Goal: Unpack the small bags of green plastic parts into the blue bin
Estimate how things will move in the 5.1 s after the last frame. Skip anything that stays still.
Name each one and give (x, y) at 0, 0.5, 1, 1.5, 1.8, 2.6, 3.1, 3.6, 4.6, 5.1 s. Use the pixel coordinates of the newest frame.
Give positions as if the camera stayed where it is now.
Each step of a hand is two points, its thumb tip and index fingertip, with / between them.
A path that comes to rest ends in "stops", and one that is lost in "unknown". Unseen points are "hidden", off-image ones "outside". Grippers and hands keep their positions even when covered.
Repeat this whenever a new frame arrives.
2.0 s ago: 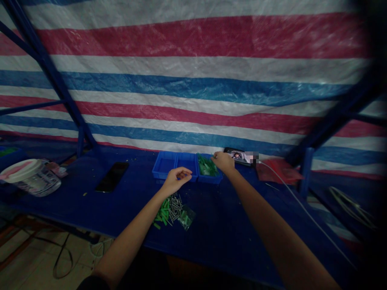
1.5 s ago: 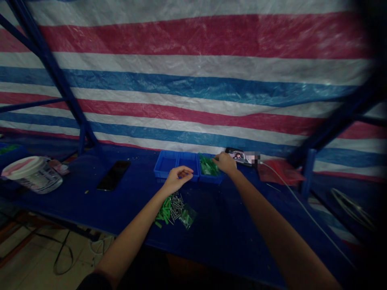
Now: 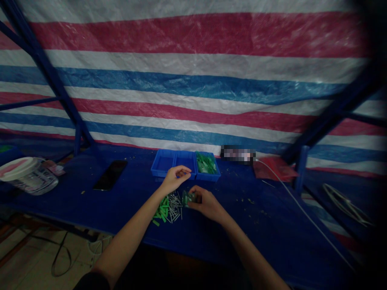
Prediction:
small clear plastic bag of parts: (189, 198) (197, 168) (203, 164) (196, 167) (195, 167) (194, 168) (195, 173) (226, 158) hidden hidden
right hand: (190, 203)/(190, 196) (200, 165)/(201, 165) (205, 166)/(210, 169) (201, 168)/(201, 168) (202, 167)/(201, 169) (203, 167)/(200, 164) (198, 169)/(198, 169) (231, 158)/(232, 161) (214, 161)/(213, 161) (220, 160)/(222, 157)

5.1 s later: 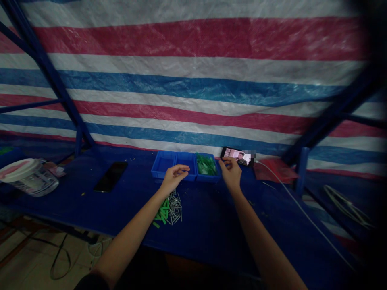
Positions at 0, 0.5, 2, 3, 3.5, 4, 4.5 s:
pile of silver screws: (175, 208) (175, 208) (175, 210) (174, 194) (174, 187) hidden hidden
pile of green plastic wall anchors: (163, 212) (163, 212) (165, 196) (160, 192) stops
left hand: (189, 172)/(190, 168) (188, 172)/(188, 169) (172, 241)/(183, 208) (184, 206)/(185, 203) (187, 212)/(189, 202) (193, 204)/(192, 197) (193, 199)/(191, 194)
right hand: (220, 161)/(222, 159) (215, 166)/(216, 162) (208, 171)/(209, 167) stops

